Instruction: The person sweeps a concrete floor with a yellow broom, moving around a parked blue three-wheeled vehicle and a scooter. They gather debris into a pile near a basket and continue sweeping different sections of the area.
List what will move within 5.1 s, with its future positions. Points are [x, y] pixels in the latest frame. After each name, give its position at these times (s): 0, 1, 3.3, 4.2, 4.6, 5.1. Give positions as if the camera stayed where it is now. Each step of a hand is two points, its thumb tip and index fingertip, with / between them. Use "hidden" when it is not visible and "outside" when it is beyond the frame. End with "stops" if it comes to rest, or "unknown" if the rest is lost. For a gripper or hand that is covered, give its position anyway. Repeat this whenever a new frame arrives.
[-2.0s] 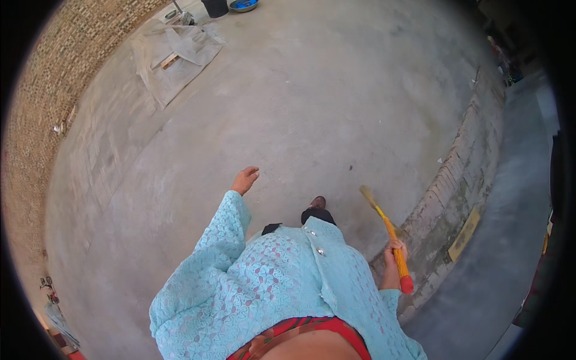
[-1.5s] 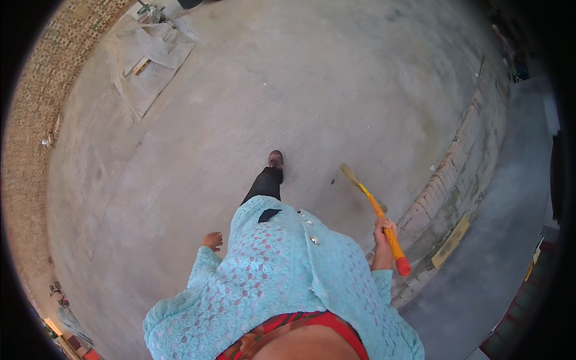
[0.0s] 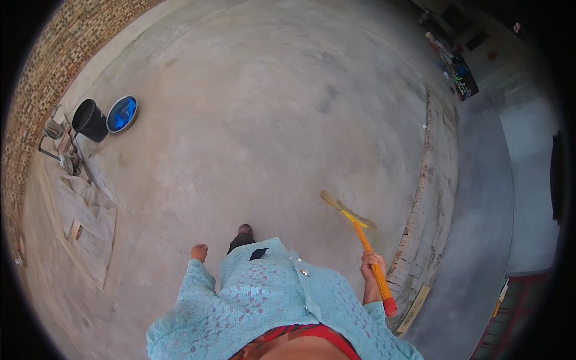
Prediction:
yellow broom with orange handle: [364, 239] [363, 123] [349, 19] [354, 6] [354, 3] outside
left hand: [206, 250]/[207, 248] [227, 170]/[227, 169] [267, 27]/[268, 27] [301, 3]/[300, 5] [293, 6]/[293, 6] [301, 2]/[300, 3]
right hand: [375, 252]/[372, 249] [374, 127]/[372, 127] [356, 20]/[356, 20] [360, 6]/[359, 6] [360, 4]/[359, 4] outside

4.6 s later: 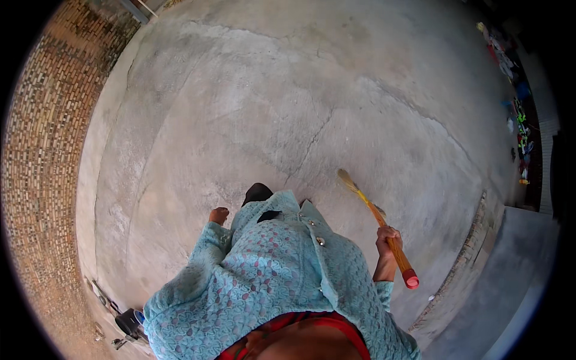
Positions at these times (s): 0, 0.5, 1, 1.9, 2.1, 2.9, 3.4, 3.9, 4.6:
yellow broom with orange handle: [378, 217] [401, 151] [407, 108] [419, 35] [419, 33] [429, 7] [426, 4] outside outside
left hand: [224, 218]/[225, 215] [246, 153]/[246, 154] [269, 81]/[269, 83] [318, 14]/[316, 16] [330, 1]/[329, 2] [334, 8]/[333, 10] outside outside outside
right hand: [393, 229]/[392, 227] [417, 161]/[414, 159] [424, 113]/[422, 113] [431, 37]/[429, 38] [432, 36]/[432, 37] [438, 11]/[438, 11] [436, 6]/[435, 7] outside outside

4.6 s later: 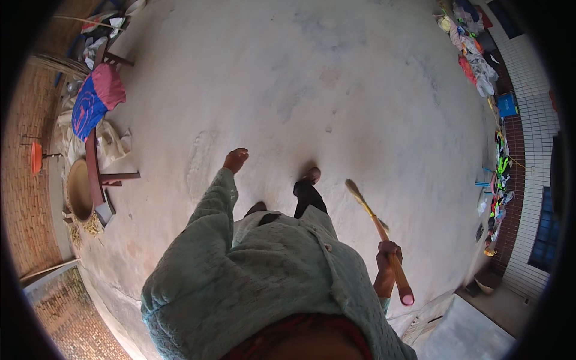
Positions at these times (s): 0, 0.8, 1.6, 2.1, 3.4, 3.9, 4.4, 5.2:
yellow broom with orange handle: [382, 233] [416, 119] [416, 63] [414, 21] outside outside outside outside
left hand: [246, 155]/[245, 152] [258, 131]/[258, 133] [268, 62]/[267, 64] outside unknown
right hand: [395, 243]/[393, 242] [431, 129]/[430, 129] [429, 70]/[429, 72] [425, 26]/[426, 26] outside outside outside outside

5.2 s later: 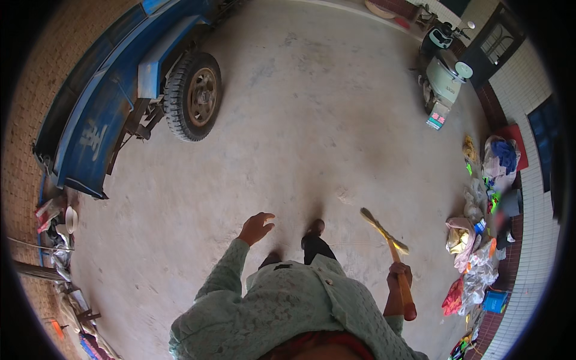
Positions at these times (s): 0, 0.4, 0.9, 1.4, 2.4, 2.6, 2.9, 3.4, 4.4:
yellow broom with orange handle: [394, 253] [388, 181] [370, 110] [355, 80] [328, 19] [327, 18] [327, 17] [321, 4] outside
left hand: [272, 225]/[271, 217] [242, 218]/[239, 215] [254, 183]/[254, 189] [254, 126]/[252, 127] [259, 70]/[258, 73] [261, 53]/[261, 56] [250, 56]/[248, 58] [258, 36]/[257, 40] outside
right hand: [405, 264]/[404, 265] [401, 190]/[399, 191] [385, 117]/[385, 118] [365, 81]/[365, 81] [336, 19]/[335, 19] [334, 17]/[334, 17] [332, 16]/[331, 16] [327, 3]/[326, 3] outside

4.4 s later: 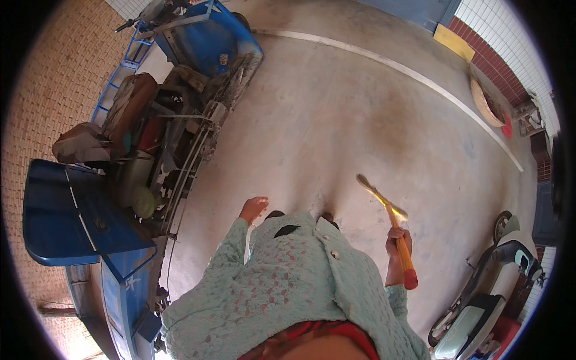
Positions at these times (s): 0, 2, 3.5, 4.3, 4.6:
yellow broom with orange handle: [393, 220] [294, 17] [377, 44] [371, 34] [389, 76]
left hand: [269, 202]/[270, 200] [309, 23]/[309, 24] [365, 49]/[363, 50] [375, 35]/[375, 40] [377, 45]/[373, 56]
right hand: [401, 227]/[401, 229] [399, 95]/[400, 99] [400, 101]/[400, 106] [369, 42]/[364, 41] [396, 87]/[392, 87]

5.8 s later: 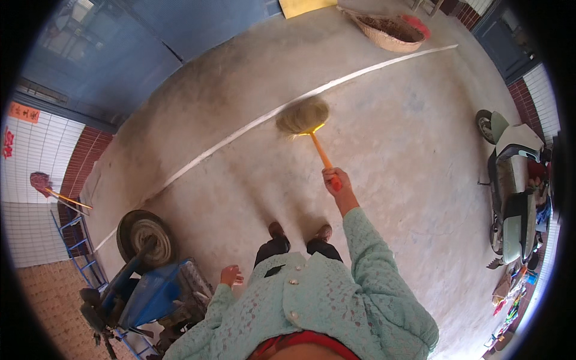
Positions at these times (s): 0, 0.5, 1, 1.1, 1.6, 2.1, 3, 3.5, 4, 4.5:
yellow broom with orange handle: [320, 150] [381, 192] [371, 149] [345, 128] [287, 98] [340, 58] [389, 107] [340, 109] [408, 166] [406, 112]
left hand: [238, 266]/[239, 265] [247, 244]/[248, 242] [242, 261]/[244, 262] [243, 258]/[246, 258] [242, 185]/[244, 184] [237, 199]/[239, 201] [250, 171]/[251, 174] [246, 162]/[248, 164] [259, 150]/[260, 152] [248, 162]/[248, 164]
right hand: [334, 169]/[329, 168] [396, 220]/[392, 220] [388, 212]/[384, 197] [373, 194]/[367, 176] [324, 117]/[316, 118] [370, 90]/[367, 88] [410, 142]/[405, 138] [367, 141]/[362, 137] [424, 197]/[420, 195] [423, 149]/[417, 145]

